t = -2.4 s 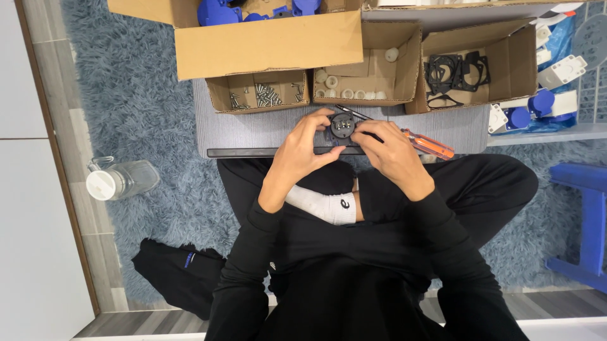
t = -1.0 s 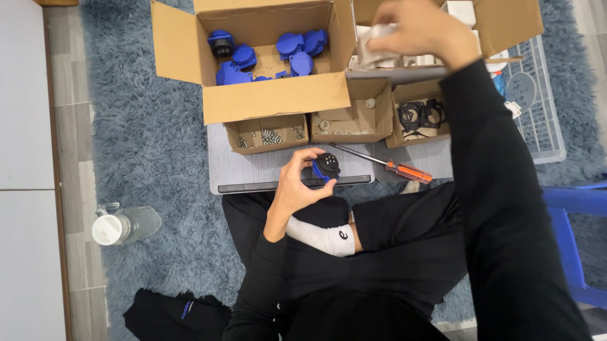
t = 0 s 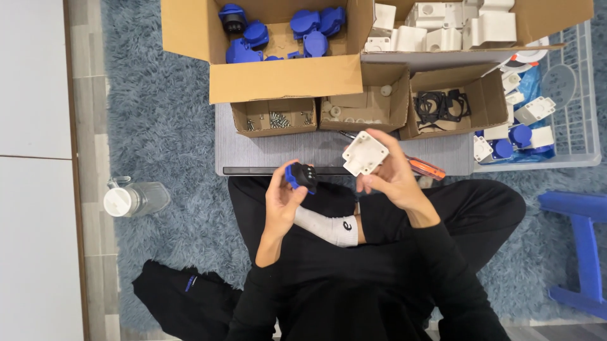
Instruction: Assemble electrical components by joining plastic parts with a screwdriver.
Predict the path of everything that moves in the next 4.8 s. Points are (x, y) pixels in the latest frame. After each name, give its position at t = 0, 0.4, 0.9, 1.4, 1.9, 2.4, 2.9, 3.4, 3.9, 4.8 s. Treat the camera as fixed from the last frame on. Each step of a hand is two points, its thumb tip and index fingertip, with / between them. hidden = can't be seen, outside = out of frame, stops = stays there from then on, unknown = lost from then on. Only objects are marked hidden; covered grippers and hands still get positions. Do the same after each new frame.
blue and black socket with flip lid: (301, 177) (298, 172) (308, 166) (332, 163) (336, 163) (337, 163) (333, 166) (331, 168) (326, 166) (319, 156)
white plastic socket housing: (364, 154) (345, 159) (336, 160) (348, 164) (347, 167) (338, 166) (329, 149) (329, 152) (325, 148) (326, 144)
left hand: (305, 186)/(294, 162) (303, 183)/(291, 156) (319, 181)/(300, 149) (336, 177)/(332, 149) (342, 177)/(341, 150) (346, 184)/(338, 146) (335, 173)/(324, 134) (335, 175)/(324, 139) (330, 170)/(316, 140) (318, 155)/(318, 135)
right hand: (363, 178)/(371, 127) (344, 192)/(341, 141) (327, 182)/(332, 140) (337, 181)/(326, 141) (340, 179)/(330, 146) (335, 178)/(333, 146) (334, 180)/(331, 137) (332, 174)/(329, 144) (367, 125)/(353, 117) (346, 101)/(351, 92)

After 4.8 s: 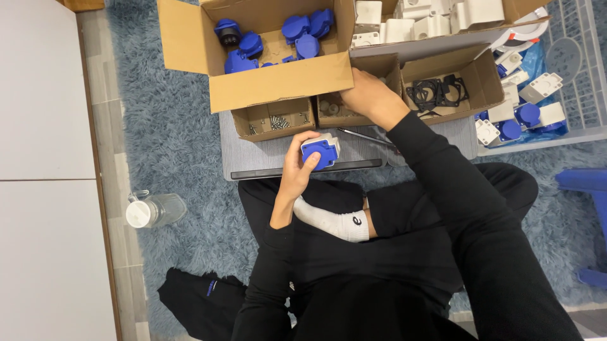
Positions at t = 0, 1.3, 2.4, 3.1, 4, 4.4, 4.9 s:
blue and black socket with flip lid: (319, 154) (323, 159) (332, 157) (340, 152) (333, 146) stops
white plastic socket housing: (325, 142) (328, 147) (337, 148) (342, 156) (334, 153) (331, 155) (329, 154)
orange-handled screwdriver: (379, 141) (379, 141) (379, 141) (420, 149) (243, 113) (173, 89) (210, 97)
left hand: (317, 153)/(317, 134) (323, 159)/(321, 139) (329, 157)/(328, 141) (352, 170)/(333, 137) (346, 162)/(325, 130) stops
right hand: (342, 98)/(346, 89) (346, 155)/(342, 150) (363, 154)/(364, 146) (417, 163)/(422, 151) (359, 128)/(372, 108) (311, 117)/(323, 99) (335, 113)/(351, 93)

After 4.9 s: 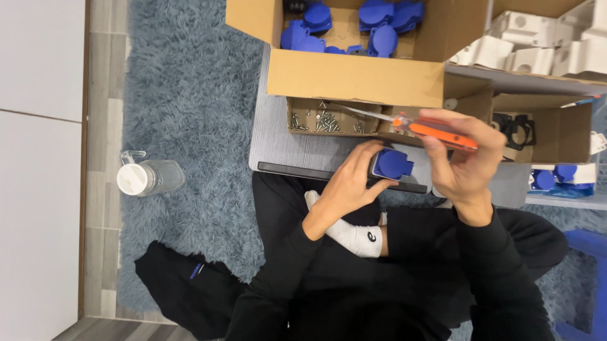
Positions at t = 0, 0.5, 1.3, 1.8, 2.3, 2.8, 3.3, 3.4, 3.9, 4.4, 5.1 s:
orange-handled screwdriver: (402, 122) (430, 148) (468, 205) (479, 210) (486, 208) (537, 229) (528, 212) (526, 208) (507, 189) (490, 176) (482, 164)
small metal screw: (323, 104) (342, 114) (351, 174) (361, 183) (371, 186) (427, 225) (441, 222) (441, 219) (441, 206) (439, 200) hidden
left hand: (397, 182)/(383, 145) (381, 177)/(364, 150) (349, 171)/(347, 145) (355, 179)/(360, 171) (363, 181)/(369, 175) (388, 186)/(398, 166) (385, 176)/(392, 156) (388, 178)/(393, 157) (400, 177)/(389, 152) (406, 183)/(392, 155) (406, 183)/(395, 152)
right hand: (425, 135)/(455, 120) (454, 158)/(483, 154) (506, 211)/(540, 209) (521, 215)/(553, 210) (528, 214)/(563, 207) (571, 217)/outside (548, 192)/outside (544, 186)/outside (521, 165)/(585, 136) (499, 150)/(556, 112) (452, 145)/(516, 97)

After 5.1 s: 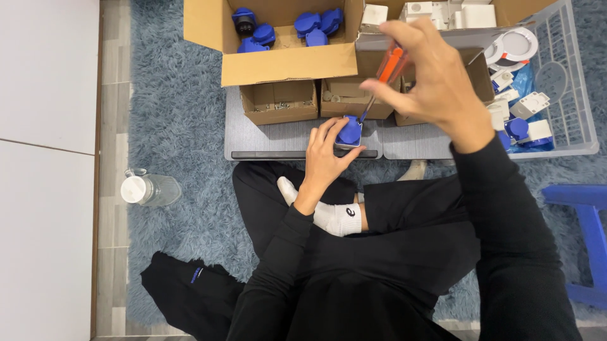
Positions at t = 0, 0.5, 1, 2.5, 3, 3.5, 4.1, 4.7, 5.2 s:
right hand: (362, 82)/(384, 29) (367, 79)/(379, 28) (396, 79)/(380, 22) (381, 72)/(380, 25) (366, 75)/(371, 28) (392, 80)/(369, 31) (349, 92)/(377, 32) (360, 72)/(372, 40) (367, 86)/(368, 39)

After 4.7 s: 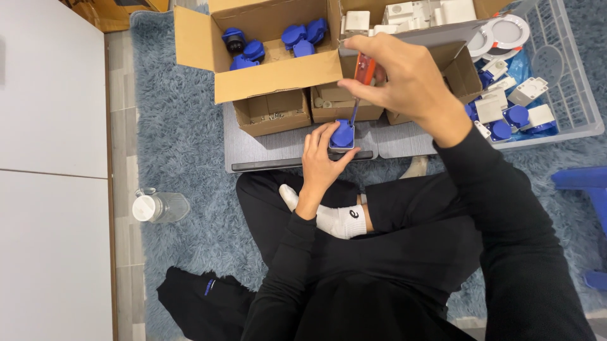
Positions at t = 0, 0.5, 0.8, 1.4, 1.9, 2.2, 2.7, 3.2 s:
blue and black socket with flip lid: (342, 134) (341, 135) (340, 131) (349, 137) (350, 148) (348, 146) (348, 138) (347, 138)
orange-handled screwdriver: (359, 90) (356, 84) (352, 84) (337, 98) (309, 110) (312, 112) (321, 106) (323, 104)
right hand: (342, 81)/(348, 49) (348, 94)/(341, 50) (336, 82)/(351, 46) (348, 98)/(378, 72) (313, 114)/(325, 96) (317, 113)/(329, 95) (330, 102)/(347, 83) (333, 101)/(350, 79)

